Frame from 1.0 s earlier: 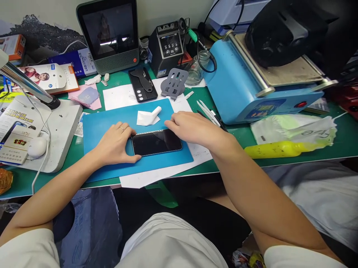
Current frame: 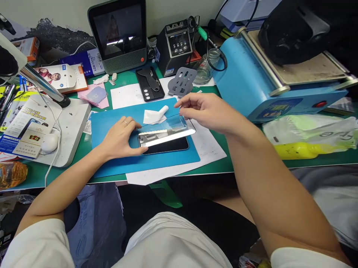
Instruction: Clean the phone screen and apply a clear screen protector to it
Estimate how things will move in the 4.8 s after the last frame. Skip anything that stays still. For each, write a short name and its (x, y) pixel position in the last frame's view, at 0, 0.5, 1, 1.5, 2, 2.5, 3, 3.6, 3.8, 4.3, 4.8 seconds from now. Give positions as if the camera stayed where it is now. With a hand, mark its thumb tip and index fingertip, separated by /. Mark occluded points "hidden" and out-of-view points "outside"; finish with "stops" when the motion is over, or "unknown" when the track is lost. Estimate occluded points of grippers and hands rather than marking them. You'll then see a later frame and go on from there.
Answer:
clear glass screen protector: (166, 130) (130, 109) (139, 115) stops
white cleaning wipe: (155, 115) (152, 117) (161, 128) (160, 137) (171, 137) (169, 136) (177, 141) (182, 137) (173, 131) (183, 134) (146, 137)
left hand: (147, 149)/(140, 131) (128, 118)/(127, 118) (119, 111)/(124, 132) (119, 110)/(116, 132) (117, 109)/(114, 131) (114, 108)/(114, 128) (122, 115)/(120, 133) (127, 120)/(123, 135) (132, 127)/(128, 135) (135, 130)/(127, 138) (130, 125)/(129, 135)
right hand: (177, 113)/(174, 110) (157, 120)/(152, 116) (170, 129)/(166, 133) (140, 168)/(142, 135) (153, 171)/(153, 135) (151, 172)/(152, 137) (155, 185)/(160, 142) (165, 175)/(168, 137) (150, 170)/(156, 132) (166, 169)/(170, 132) (122, 181)/(130, 140)

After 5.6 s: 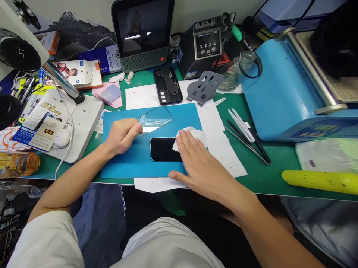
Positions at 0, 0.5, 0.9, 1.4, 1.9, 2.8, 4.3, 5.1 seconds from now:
white cleaning wipe: (190, 138) (163, 150) (199, 152) (203, 152) (204, 151) (192, 154) (166, 143) (183, 140)
left hand: (140, 124)/(140, 137) (136, 120)/(138, 135) (137, 121)/(139, 137) (151, 150)/(150, 131) (152, 162)/(151, 135) (154, 167)/(155, 133) (155, 165)/(148, 140) (153, 163)/(149, 137)
right hand: (167, 173)/(176, 134) (141, 193)/(145, 151) (181, 192)/(189, 153) (181, 188)/(195, 148) (179, 186)/(195, 147) (164, 192)/(172, 154) (144, 175)/(148, 144) (157, 169)/(163, 135)

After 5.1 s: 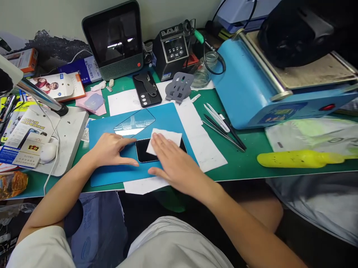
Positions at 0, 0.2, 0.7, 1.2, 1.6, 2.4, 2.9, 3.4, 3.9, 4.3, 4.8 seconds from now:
white cleaning wipe: (165, 141) (175, 142) (150, 150) (170, 133) (146, 141) (146, 143) (173, 147) (179, 146) (180, 142) (178, 142) (160, 143)
left hand: (139, 167)/(135, 141) (140, 165)/(136, 141) (138, 156)/(137, 143) (140, 163)/(137, 141) (130, 139)/(133, 132) (132, 140)/(135, 134) (138, 148)/(139, 139) (140, 165)/(137, 140) (139, 163)/(137, 139) (140, 163)/(137, 140) (139, 172)/(137, 137)
right hand: (145, 172)/(147, 139) (162, 174)/(166, 139) (127, 196)/(134, 153) (156, 167)/(157, 134) (125, 184)/(130, 143) (122, 179)/(130, 146) (156, 184)/(162, 147) (161, 178)/(170, 141) (164, 177)/(171, 141) (162, 180)/(167, 143) (143, 185)/(144, 145)

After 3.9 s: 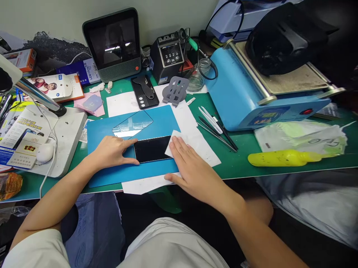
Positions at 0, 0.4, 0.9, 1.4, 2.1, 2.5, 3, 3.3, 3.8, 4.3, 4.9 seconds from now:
white cleaning wipe: (177, 143) (175, 143) (157, 144) (145, 147) (147, 147) (171, 145) (180, 151) (179, 143) (187, 152) (184, 148) (179, 142)
left hand: (138, 163)/(135, 140) (138, 164)/(136, 141) (138, 173)/(135, 138) (137, 171)/(137, 137) (138, 174)/(136, 138) (138, 168)/(136, 140) (138, 162)/(134, 141) stops
right hand: (162, 177)/(169, 142) (160, 180)/(165, 143) (141, 186)/(143, 146) (127, 193)/(131, 151) (129, 189)/(132, 153) (159, 183)/(163, 148) (160, 183)/(170, 144) (161, 176)/(171, 140) (166, 180)/(175, 145) (163, 182)/(169, 147) (160, 178)/(167, 142)

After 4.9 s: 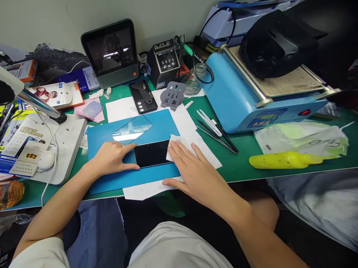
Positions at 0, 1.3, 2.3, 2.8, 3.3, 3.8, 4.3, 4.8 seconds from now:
clear glass screen protector: (133, 130) (133, 130) (133, 130) (133, 130) (134, 132) (136, 133) (156, 147) (164, 154)
white cleaning wipe: (180, 147) (152, 147) (171, 146) (178, 137) (165, 115) stops
left hand: (138, 168)/(135, 145) (137, 158)/(133, 141) (131, 147)/(125, 125) (131, 149)/(124, 127) (129, 148)/(125, 125) (129, 148)/(127, 121) (134, 152)/(152, 153) (143, 175)/(139, 135)
right hand: (162, 183)/(167, 146) (131, 191)/(134, 150) (156, 180)/(155, 146) (182, 146)/(171, 137) (148, 130)/(145, 117) (146, 116)/(142, 115) (145, 133)/(149, 158) (174, 162)/(166, 141)

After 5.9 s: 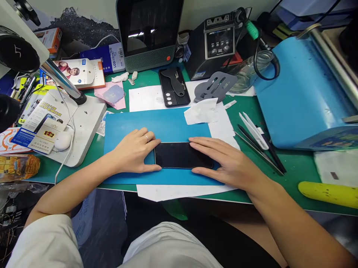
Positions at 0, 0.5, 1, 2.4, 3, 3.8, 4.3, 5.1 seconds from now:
white cleaning wipe: (201, 112) (201, 112) (201, 112) (201, 112) (201, 112) (192, 124) (192, 146) (197, 157)
right hand: (192, 166)/(186, 142) (193, 167)/(188, 140) (197, 167)/(197, 136) (200, 164)/(199, 136) (238, 166)/(206, 134) (198, 128)/(190, 132) (188, 167)/(174, 158) (190, 165)/(179, 153)

